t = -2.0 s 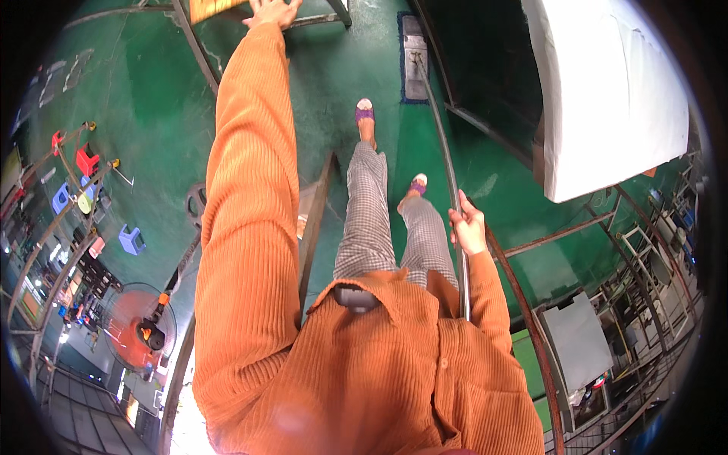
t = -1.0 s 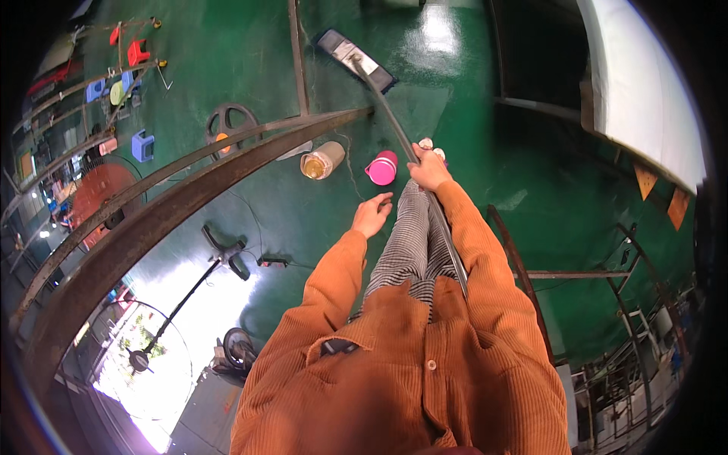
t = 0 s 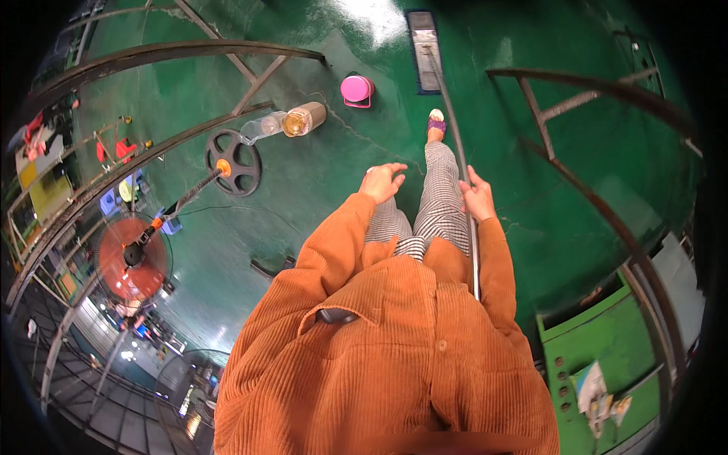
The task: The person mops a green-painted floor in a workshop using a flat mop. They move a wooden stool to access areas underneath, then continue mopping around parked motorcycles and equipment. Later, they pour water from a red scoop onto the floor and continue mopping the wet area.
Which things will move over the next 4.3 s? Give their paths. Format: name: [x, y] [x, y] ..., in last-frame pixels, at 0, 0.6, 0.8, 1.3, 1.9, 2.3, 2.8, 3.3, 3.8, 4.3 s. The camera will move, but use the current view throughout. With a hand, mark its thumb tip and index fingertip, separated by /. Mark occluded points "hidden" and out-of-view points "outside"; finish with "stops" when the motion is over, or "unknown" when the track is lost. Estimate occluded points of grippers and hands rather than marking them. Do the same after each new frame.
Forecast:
flat mop with metal handle: [456, 134] [410, 238] [419, 252] [465, 289] [341, 293] [385, 303] [453, 317] [457, 342] [393, 359] [410, 381]
left hand: [402, 179]/[404, 167] [374, 273]/[378, 265] [408, 285]/[420, 277] [463, 310]/[466, 309] [360, 299]/[359, 298] [399, 313]/[400, 312] [442, 323]/[443, 321] [433, 335]/[441, 334] [364, 348]/[367, 347] [404, 368]/[407, 372]
right hand: [461, 184]/[468, 166] [402, 276]/[412, 260] [413, 296]/[422, 281] [447, 350]/[459, 336] [368, 335]/[366, 320] [406, 351]/[408, 339] [433, 363]/[444, 350] [413, 374]/[420, 364] [347, 396]/[350, 388] [394, 383]/[396, 377]

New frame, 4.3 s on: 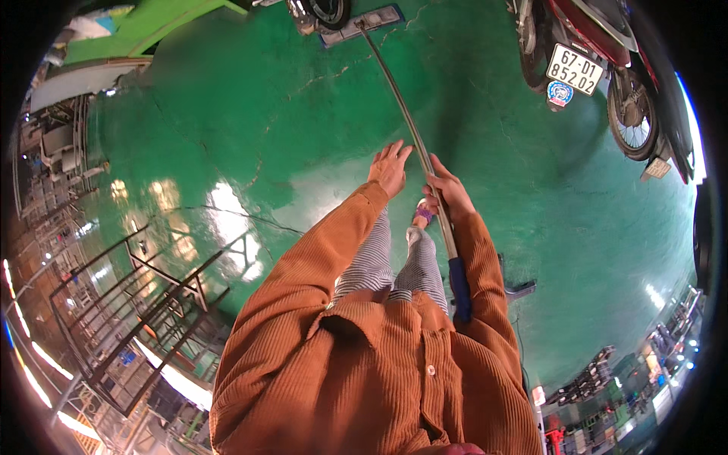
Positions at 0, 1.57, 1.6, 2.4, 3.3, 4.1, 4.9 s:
flat mop with metal handle: [413, 127] [453, 290] [453, 298] [447, 154] [453, 193] [455, 224] [473, 245]
left hand: [401, 173]/[411, 150] [415, 327]/[418, 327] [409, 341]/[412, 339] [435, 190]/[436, 186] [523, 193]/[519, 185] [514, 204]/[504, 197] [501, 216]/[496, 214]
right hand: [433, 184]/[435, 167] [386, 415]/[403, 407] [379, 424]/[397, 418] [469, 308]/[480, 285] [629, 254]/[615, 234] [599, 201]/[582, 190] [585, 210]/[567, 210]

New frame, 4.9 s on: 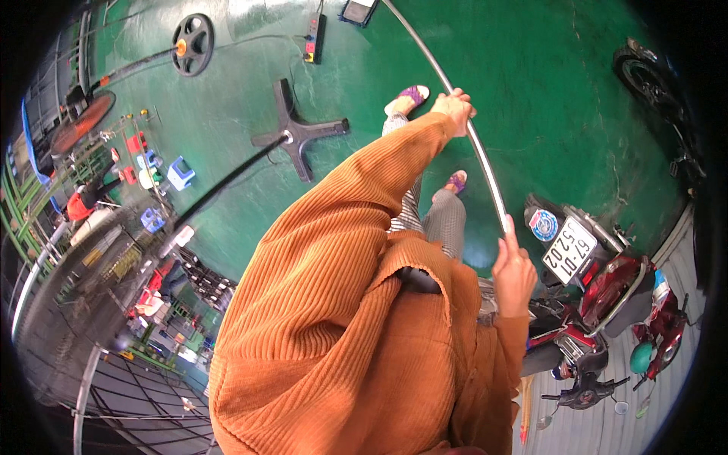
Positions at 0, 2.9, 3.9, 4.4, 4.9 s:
flat mop with metal handle: [444, 80] [370, 298] [370, 325] [348, 302] [340, 286]
left hand: [456, 126]/[459, 120] [333, 330]/[333, 330] [354, 361]/[355, 359] [350, 300]/[354, 298] [341, 299]/[342, 299]
right hand: [505, 243]/[511, 216] [312, 369]/[319, 365] [350, 392]/[354, 389] [350, 345]/[354, 340] [339, 346]/[342, 340]

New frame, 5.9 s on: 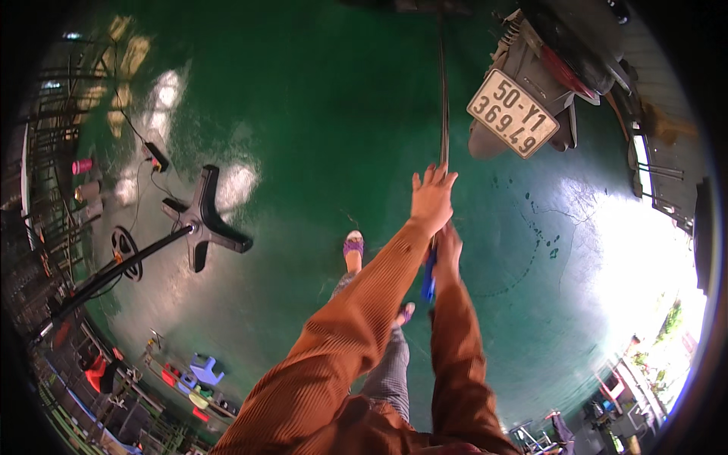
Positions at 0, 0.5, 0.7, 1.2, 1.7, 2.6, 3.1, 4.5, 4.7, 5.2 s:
flat mop with metal handle: [445, 142] [448, 214] [429, 273] [489, 287] [563, 244] [610, 187] [594, 239] [608, 240] [635, 208] [632, 271]
left hand: [446, 200]/[453, 185] [421, 263]/[414, 249] [431, 333]/[424, 321] [483, 331]/[479, 326] [549, 256]/[546, 249] [594, 210]/[592, 197] [584, 287]/[585, 286] [601, 263]/[601, 263] [620, 217]/[621, 216] [644, 308]/[643, 306]
right hand: [448, 225]/[443, 221] [430, 345]/[432, 332] [427, 434]/[429, 424] [461, 437]/[463, 429] [542, 290]/[548, 280] [599, 239]/[602, 229] [602, 345]/[602, 335] [601, 332]/[600, 325] [624, 269]/[625, 259] [659, 340]/[658, 333]

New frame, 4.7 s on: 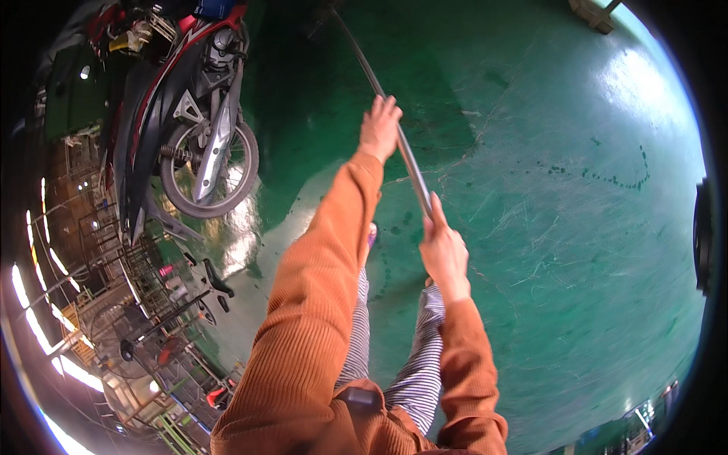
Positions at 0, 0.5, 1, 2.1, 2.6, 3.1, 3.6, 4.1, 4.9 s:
flat mop with metal handle: [379, 93] [524, 215] [323, 192] [225, 75] [359, 170] [359, 156] [254, 26] [281, 5] hidden
left hand: [396, 132]/[401, 124] [613, 323]/[610, 314] [385, 198]/[374, 189] [142, 109]/[153, 105] [170, 212]/[200, 238] [183, 262]/[223, 264] [236, 20]/[253, 30] outside/[301, 2] outside

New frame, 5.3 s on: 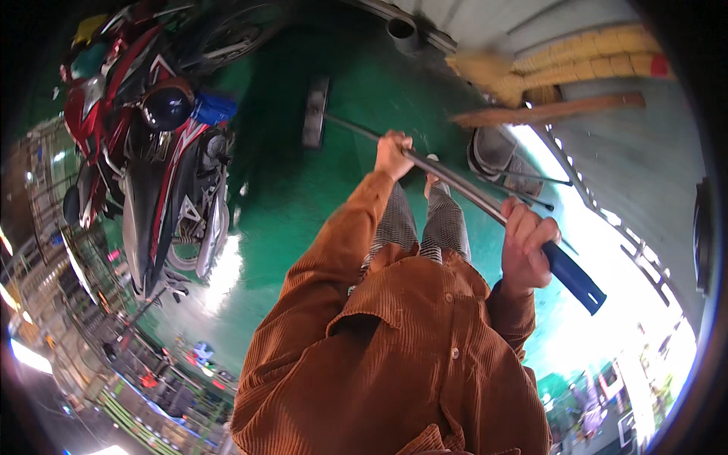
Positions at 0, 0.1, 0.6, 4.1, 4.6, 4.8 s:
flat mop with metal handle: [412, 156] [426, 150] [509, 268] [355, 348] [309, 367] [354, 358]
left hand: [411, 151]/[403, 151] [421, 145]/[414, 143] [518, 274]/[516, 271] [355, 349]/[353, 348] [330, 349]/[323, 344] [379, 369]/[375, 365]
right hand: [531, 239]/[534, 242] [530, 242]/[532, 251] [573, 390]/[564, 393] unknown

